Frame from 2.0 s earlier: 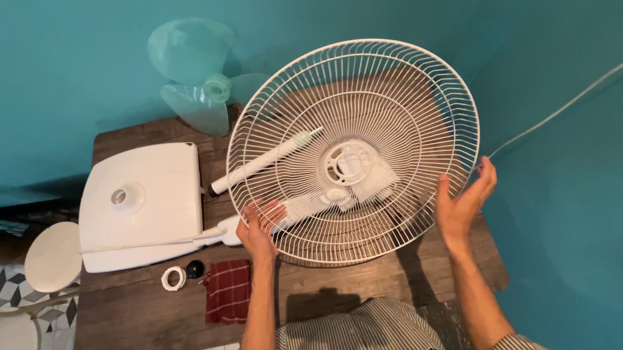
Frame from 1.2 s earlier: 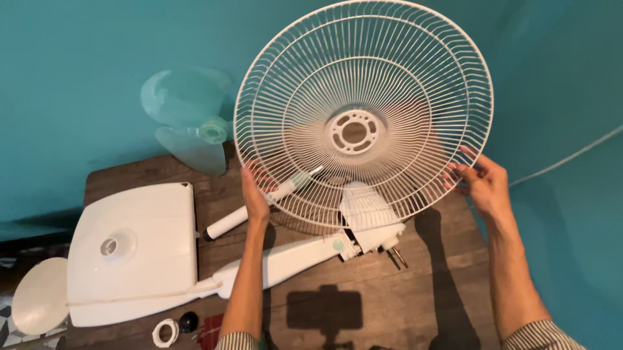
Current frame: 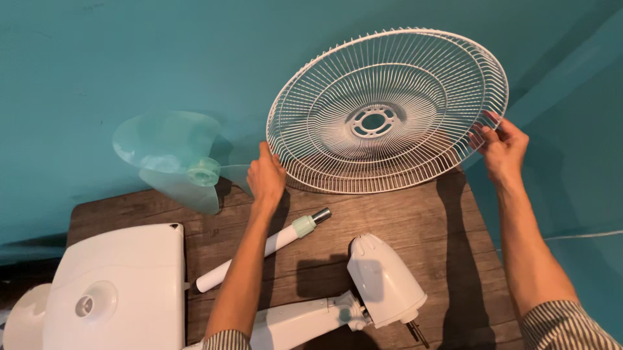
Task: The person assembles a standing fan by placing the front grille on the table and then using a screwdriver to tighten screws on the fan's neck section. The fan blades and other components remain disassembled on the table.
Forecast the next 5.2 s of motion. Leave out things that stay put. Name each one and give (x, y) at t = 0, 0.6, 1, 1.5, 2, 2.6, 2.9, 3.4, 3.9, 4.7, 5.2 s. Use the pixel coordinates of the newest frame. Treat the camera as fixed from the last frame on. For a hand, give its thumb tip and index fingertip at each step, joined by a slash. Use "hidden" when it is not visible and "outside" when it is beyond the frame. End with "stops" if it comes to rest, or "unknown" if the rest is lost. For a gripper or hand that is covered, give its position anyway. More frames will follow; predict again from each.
white wire fan grille: (375, 120) (369, 112) (373, 109) (373, 112) (389, 342) stops
left hand: (275, 156)/(270, 150) (274, 151)/(268, 141) (273, 151)/(268, 144) (276, 150)/(267, 139) (283, 154)/(253, 135) (330, 282)/(315, 261) (329, 339)/(317, 319) outside outside outside outside/(281, 348)
right hand: (484, 126)/(483, 113) (477, 115)/(475, 102) (475, 111)/(475, 99) (467, 113)/(475, 98) (478, 125)/(512, 103) (407, 271)/(423, 243) (385, 333)/(391, 306) outside outside outside outside/(381, 337)

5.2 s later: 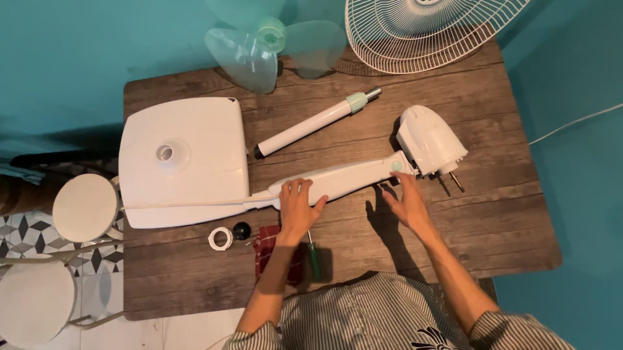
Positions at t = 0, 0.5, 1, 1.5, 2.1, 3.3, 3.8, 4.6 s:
white fan neck with motor housing: (354, 176) (352, 177) (356, 182) (358, 183) (354, 177) (350, 185) stops
left hand: (325, 198)/(311, 182) (318, 201)/(298, 165) (309, 210)/(304, 179) (309, 216)/(309, 182) (310, 214)/(301, 167) (312, 217)/(301, 174) stops
right hand: (384, 192)/(393, 172) (376, 191)/(377, 152) (382, 197)/(380, 164) (384, 194)/(381, 170) (382, 192)/(383, 161) (378, 194)/(381, 167) (383, 195)/(387, 162) (310, 264)/(330, 255)

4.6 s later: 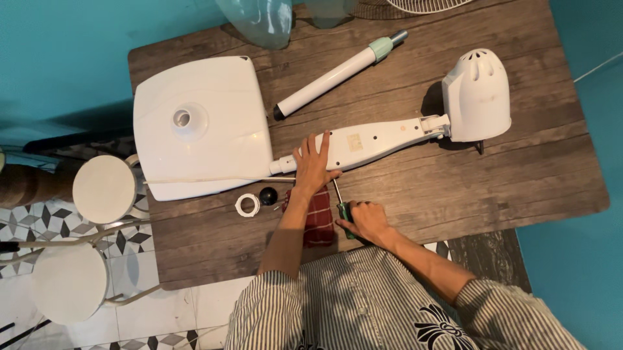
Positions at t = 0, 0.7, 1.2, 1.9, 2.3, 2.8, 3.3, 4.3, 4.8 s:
green-handled screwdriver: (343, 206) (373, 211) (422, 168) (430, 112) (426, 114) (405, 112) (392, 113) (383, 120) (384, 119)
left hand: (340, 175)/(326, 132) (334, 178)/(325, 130) (331, 176)/(326, 133) (335, 172)/(335, 132) (327, 172)/(334, 134) (331, 171)/(335, 133) (331, 172)/(336, 135) (336, 171)/(334, 133) (337, 174)/(334, 134)
right hand: (337, 222)/(357, 212) (385, 217)/(390, 206) (435, 190)/(435, 176) (451, 133)/(462, 121) (444, 129)/(455, 120) (406, 130)/(419, 119) (387, 131)/(399, 125) (371, 140)/(387, 131) (375, 139)/(385, 124)

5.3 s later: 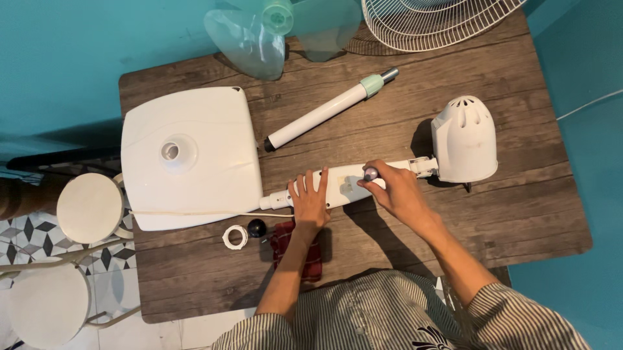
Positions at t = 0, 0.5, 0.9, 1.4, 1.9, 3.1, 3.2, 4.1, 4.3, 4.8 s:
left hand: (326, 209)/(325, 168) (327, 209)/(324, 168) (326, 207)/(324, 167) (325, 206)/(323, 166) (326, 207)/(323, 166) (344, 206)/(328, 166) stops
right hand: (361, 184)/(368, 170) (364, 185)/(364, 171) (358, 180)/(364, 164) (356, 180)/(367, 167) (361, 181)/(360, 167) (361, 181)/(355, 157) (363, 179)/(356, 155) (363, 178)/(362, 161) (360, 181)/(354, 162) (357, 177)/(356, 156)

